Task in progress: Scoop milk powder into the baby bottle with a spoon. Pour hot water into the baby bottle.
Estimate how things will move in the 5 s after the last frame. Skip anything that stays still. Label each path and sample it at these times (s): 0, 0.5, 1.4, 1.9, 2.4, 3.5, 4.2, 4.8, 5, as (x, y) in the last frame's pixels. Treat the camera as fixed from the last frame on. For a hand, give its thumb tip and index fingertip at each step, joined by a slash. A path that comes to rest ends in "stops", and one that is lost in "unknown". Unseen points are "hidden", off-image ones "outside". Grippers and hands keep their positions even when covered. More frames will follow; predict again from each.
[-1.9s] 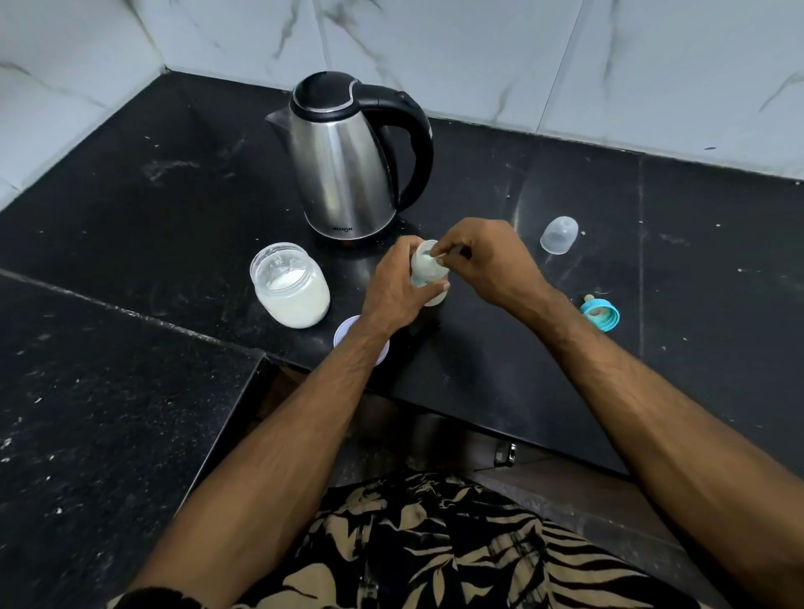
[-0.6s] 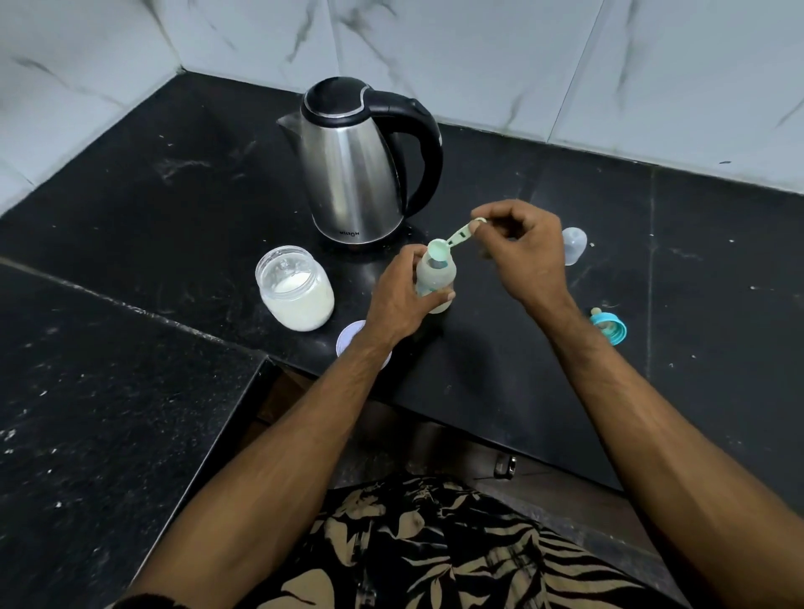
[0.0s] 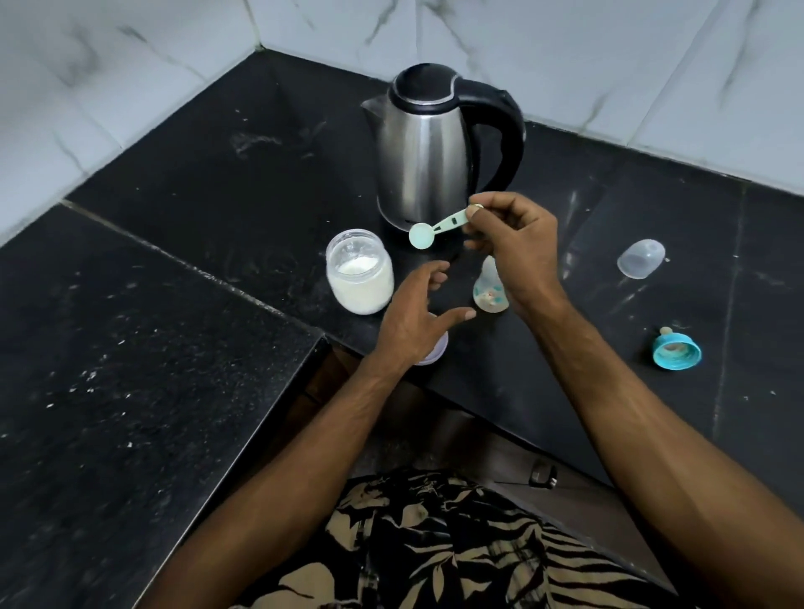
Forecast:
pale green measuring scoop: (441, 226) (357, 256) (369, 269) stops
steel electric kettle: (431, 153) (431, 153) (431, 153) (431, 153) (435, 154) (433, 154) (459, 119) (586, 157) (601, 173)
baby bottle: (491, 288) (491, 288) (491, 288) (491, 288) (499, 280) (483, 270) stops
left hand: (472, 313)/(444, 269) (449, 321)/(424, 294) (481, 304)/(456, 262) (515, 287)/(486, 243) (522, 293)/(507, 253) (503, 284)/(495, 250) (502, 283)/(495, 249) (501, 289)/(483, 248) (499, 290)/(483, 248)
right hand: (472, 213)/(471, 205) (371, 237)/(365, 232) (454, 177)/(451, 178) (515, 119)/(522, 117) (477, 118)/(487, 127) (476, 109)/(491, 141) (523, 64)/(528, 104) (685, 102)/(699, 161) (707, 109)/(717, 174)

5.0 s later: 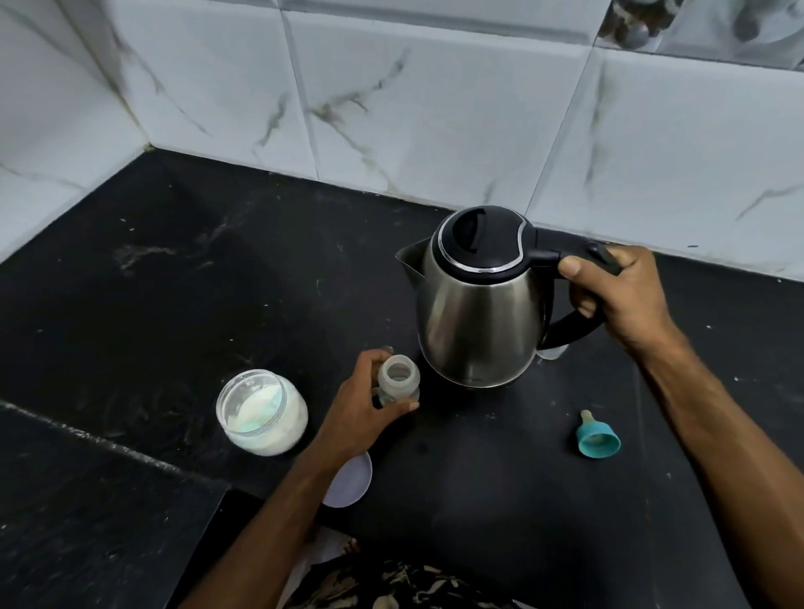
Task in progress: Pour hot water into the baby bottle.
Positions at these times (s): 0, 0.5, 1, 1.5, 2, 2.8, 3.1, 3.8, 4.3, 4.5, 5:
steel electric kettle: (485, 299) (486, 325) (506, 344) (512, 349) (511, 348) (518, 350) (519, 353) (524, 351) stops
right hand: (561, 250)/(586, 296) (550, 277)/(587, 312) (558, 296)/(600, 315) (545, 301)/(571, 306) (534, 301)/(558, 300) (534, 307)/(555, 298) (534, 307)/(547, 300) (528, 307)/(560, 301) (528, 306)/(559, 300) (528, 306)/(557, 300) (525, 309)/(567, 294)

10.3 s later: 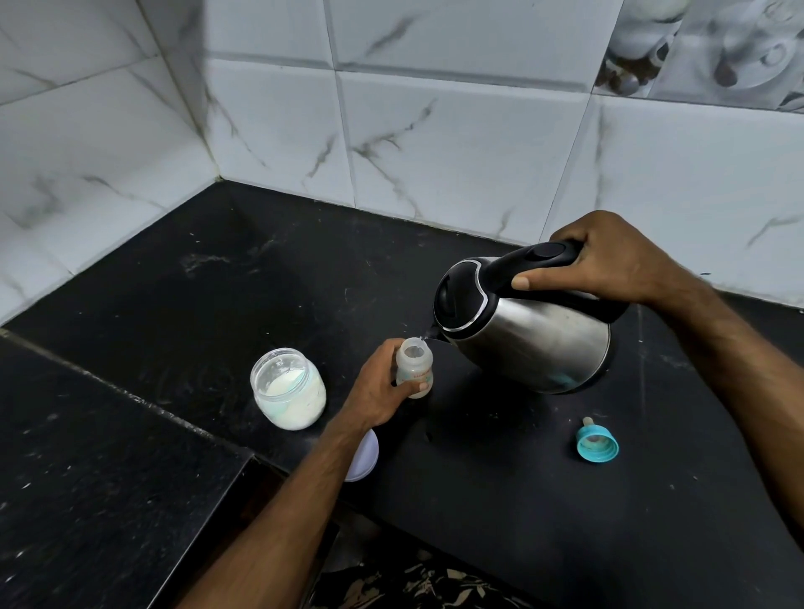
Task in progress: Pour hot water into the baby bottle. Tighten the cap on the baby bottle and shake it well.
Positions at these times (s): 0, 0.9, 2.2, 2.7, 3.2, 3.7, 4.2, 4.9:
steel electric kettle: (520, 323) (497, 315) (373, 283) stops
teal bottle ring with nipple: (597, 442) (597, 442) hidden hidden hidden (574, 424) (440, 369) (407, 329)
left hand: (423, 385)/(415, 346) (421, 390)/(410, 353) (423, 391)/(409, 356) (424, 393)/(413, 356) (425, 392)/(409, 356) (427, 396)/(407, 357) (417, 370)/(438, 376) (389, 365)/(379, 333)
right hand: (518, 283)/(563, 278) (536, 260)/(572, 283) (422, 230)/(429, 274) (486, 285)/(495, 281) (549, 396)/(568, 386) (555, 414)/(554, 403) (437, 363)/(432, 332) (412, 347)/(419, 313)

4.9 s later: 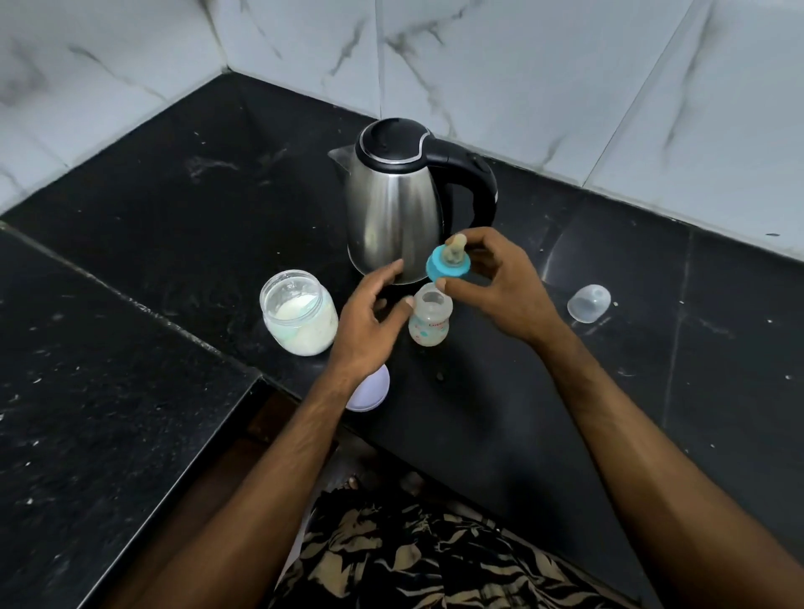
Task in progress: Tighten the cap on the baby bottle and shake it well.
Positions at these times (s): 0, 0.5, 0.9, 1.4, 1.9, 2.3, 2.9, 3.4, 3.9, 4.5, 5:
teal bottle ring with nipple: (448, 260) (430, 292) (431, 293) (433, 293) (433, 292) (435, 292) (434, 292) (432, 290) (436, 291) stops
clear plastic bottle cap: (589, 303) (589, 303) (589, 303) (589, 303) (589, 303) (589, 303) (589, 303) (589, 303) (589, 303) (586, 297) (568, 267)
left hand: (410, 300)/(402, 264) (449, 326)/(430, 284) (447, 326)/(431, 286) (445, 322)/(430, 285) (444, 325)/(428, 285) (442, 323)/(429, 285) (440, 327)/(430, 287) (441, 326)/(429, 285) (440, 323)/(431, 286) (446, 330)/(429, 289) (446, 330)/(429, 288)
right hand: (439, 283)/(451, 245) (428, 315)/(433, 275) (437, 305)/(461, 279) (429, 316)/(442, 258) (429, 316)/(429, 269) (426, 321)/(425, 270) (412, 314)/(443, 283) (416, 314)/(430, 279) (416, 307)/(439, 281) (567, 287)/(596, 265) (558, 272)/(593, 244)

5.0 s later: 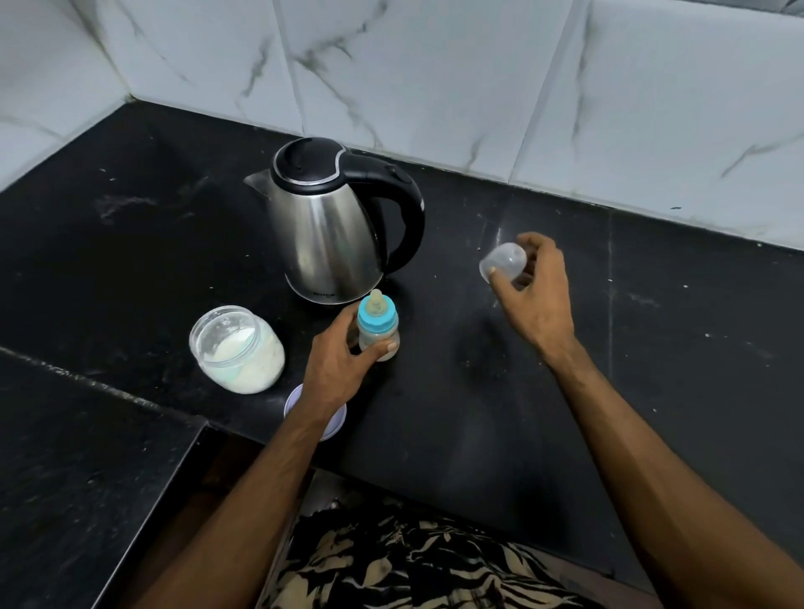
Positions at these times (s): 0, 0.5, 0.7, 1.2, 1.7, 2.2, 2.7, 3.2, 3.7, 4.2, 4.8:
baby bottle: (378, 337) (376, 336) (374, 337) (375, 334) (377, 331) (396, 330) (393, 307) (387, 311) (373, 338) (396, 308) (383, 330)
teal bottle ring with nipple: (377, 311) (374, 316) (377, 312) (375, 317) (379, 313) (417, 287) (426, 263) (427, 273) (398, 292) (438, 272) (420, 289)
clear plastic bottle cap: (502, 262) (369, 293) (370, 303) (368, 303) (376, 296) (422, 271) (430, 250) (431, 264) (396, 276) (444, 264) (424, 279)
left hand: (394, 342)/(372, 303) (389, 340)/(373, 301) (391, 338)/(373, 299) (371, 340)/(367, 300) (375, 351)/(364, 309) (338, 381)/(324, 359) (340, 376)/(328, 353) (343, 384)/(329, 356) stops
right hand: (492, 270)/(520, 239) (367, 315)/(373, 267) (368, 324)/(370, 279) (357, 333)/(372, 282) (362, 332)/(382, 268) (401, 300)/(433, 250) (405, 272)/(443, 237) (406, 279)/(443, 249) (377, 301)/(419, 256) (412, 278)/(450, 253) (399, 297)/(435, 265)

